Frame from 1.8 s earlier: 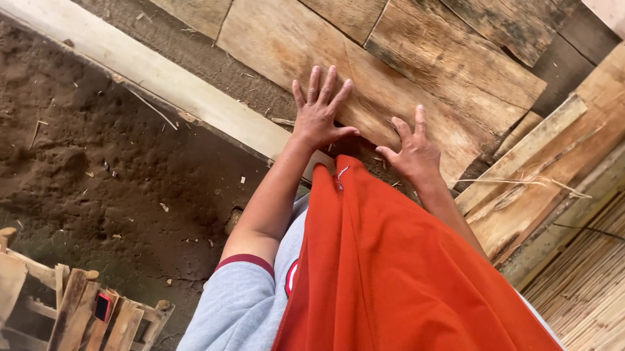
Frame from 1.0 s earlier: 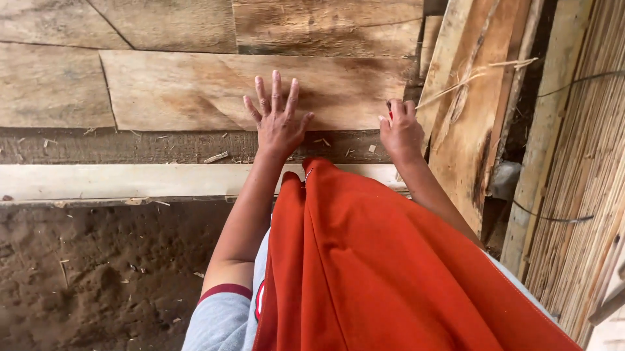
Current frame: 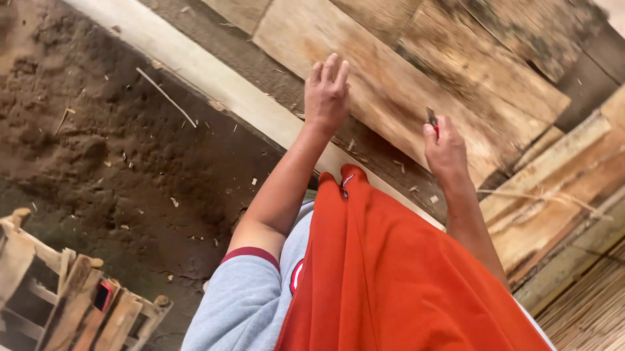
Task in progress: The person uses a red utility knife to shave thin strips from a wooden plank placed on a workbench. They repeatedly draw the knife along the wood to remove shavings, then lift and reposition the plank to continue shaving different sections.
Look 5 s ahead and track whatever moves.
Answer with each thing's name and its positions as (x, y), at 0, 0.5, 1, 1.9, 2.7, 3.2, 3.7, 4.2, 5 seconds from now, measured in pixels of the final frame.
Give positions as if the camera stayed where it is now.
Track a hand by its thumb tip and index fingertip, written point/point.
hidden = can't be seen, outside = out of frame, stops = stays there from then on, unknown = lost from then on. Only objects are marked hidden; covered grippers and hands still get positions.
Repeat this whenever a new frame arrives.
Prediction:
red utility knife: (434, 124) (320, 28) (278, 12) (273, 6) (272, 6) (270, 6) (276, 16) (282, 16) (324, 10)
left hand: (346, 85)/(345, 62) (245, 44)/(233, 31) (223, 14)/(226, 20) (217, 12)/(220, 17) (218, 13)/(220, 18) (218, 13)/(219, 18) (217, 13)/(219, 18) (218, 15)/(216, 19) (284, 53)/(262, 13)
right hand: (428, 126)/(433, 126) (311, 40)/(317, 19) (274, 19)/(281, 18) (270, 13)/(276, 12) (270, 13)/(276, 13) (269, 14)/(276, 15) (268, 33)/(279, 12) (276, 32)/(283, 16) (304, 33)/(329, 6)

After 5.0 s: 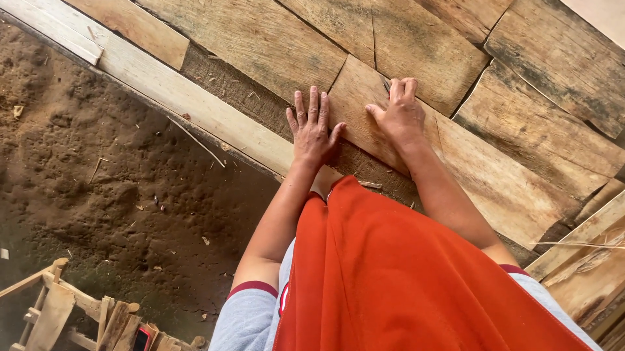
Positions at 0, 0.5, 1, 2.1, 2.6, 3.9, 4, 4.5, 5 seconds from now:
red utility knife: (388, 89) (388, 89) (445, 161) (608, 311) (605, 275) (548, 253) (544, 251) (531, 248) (518, 246)
long narrow wooden guide strip: (581, 234) (581, 234) (581, 234) outside outside (565, 226) (560, 225) (555, 221) (555, 220)
thin frayed wood sliver: (581, 245) (581, 245) (581, 245) (581, 245) (581, 245) (581, 245) (568, 254) (605, 273) (601, 271)
left hand: (345, 125)/(325, 94) (346, 124)/(327, 92) (423, 163)/(426, 133) (533, 230)/(555, 207) (525, 219)/(549, 198) (535, 229)/(552, 206) (528, 232)/(551, 205) (520, 231)/(549, 206) (534, 235)/(548, 206)
right hand: (368, 110)/(392, 85) (371, 109)/(393, 82) (442, 170)/(448, 162) outside (579, 261)/(620, 262) (517, 244)/(539, 239) (534, 252)/(559, 240) (536, 250)/(555, 254) (497, 245)/(538, 237)

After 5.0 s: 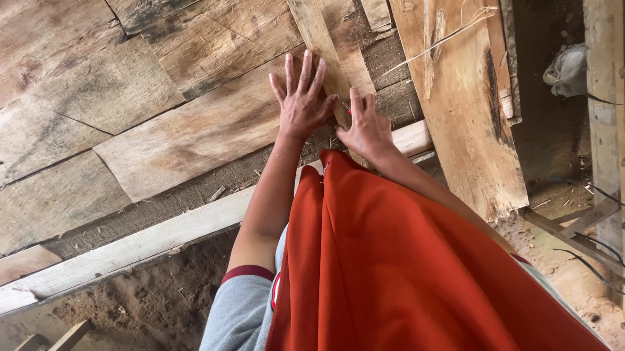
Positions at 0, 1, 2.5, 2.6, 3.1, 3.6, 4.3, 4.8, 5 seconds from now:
red utility knife: (350, 111) (387, 105) (360, 87) (354, 73) (333, 51) (360, 108) (360, 104) (360, 100) hidden
long narrow wooden guide strip: (330, 70) (330, 72) (317, 51) stops
left hand: (338, 96)/(323, 60) (340, 101)/(322, 58) (342, 111)/(322, 56) (343, 110)/(322, 56) (338, 109)/(327, 59) (336, 109)/(326, 60) (347, 108)/(326, 53) (339, 112)/(326, 60) (337, 111)/(325, 60)
right hand: (336, 129)/(354, 86) (378, 98)/(387, 92) (356, 84)/(361, 86) (353, 74)/(356, 68) (325, 56)/(333, 47) (323, 68)/(338, 61) (363, 119)/(360, 117) (350, 86)/(356, 79) (332, 61)/(337, 48)

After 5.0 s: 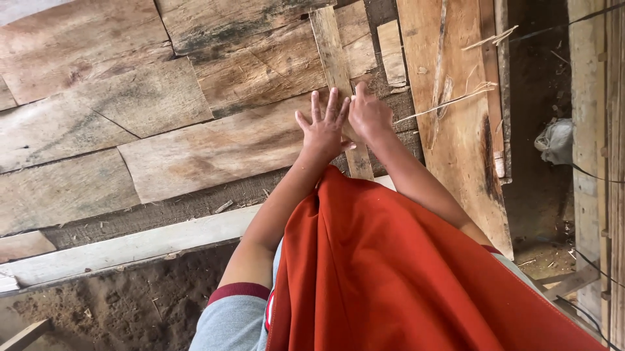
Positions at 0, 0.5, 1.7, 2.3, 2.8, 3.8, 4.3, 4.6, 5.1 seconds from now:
right hand: (353, 103)/(359, 93) (348, 99)/(355, 90) (370, 156)/(370, 152) (362, 114)/(367, 110) (346, 100)/(353, 91) (371, 156)/(371, 151) (382, 152)/(389, 153) (388, 136)/(398, 130) (367, 123)/(385, 112)

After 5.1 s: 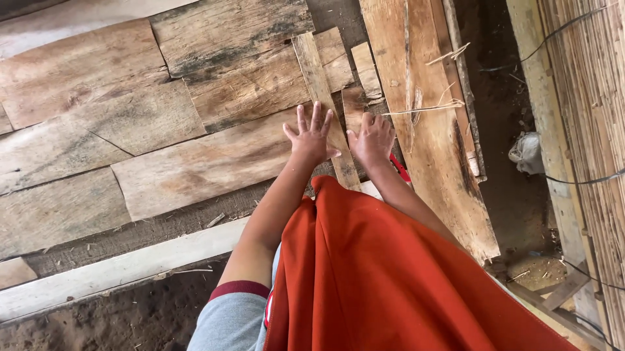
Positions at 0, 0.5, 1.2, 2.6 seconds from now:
reddish veneer offcut: (354, 109) (342, 109) (404, 97) (435, 78)
small pale veneer scrap: (366, 70) (366, 70) (366, 70) (439, 60)
thin frayed wood sliver: (424, 109) (424, 109) (432, 103) (455, 97)
wide orange-brown veneer plank: (426, 127) (426, 127) (426, 127) (414, 116)
left hand: (338, 155)/(330, 114) (337, 155)/(329, 113) (335, 144)/(329, 112) (337, 156)/(344, 122)
right hand: (350, 132)/(366, 121) (347, 121)/(353, 118) (403, 109)/(413, 94) (434, 95)/(444, 83)

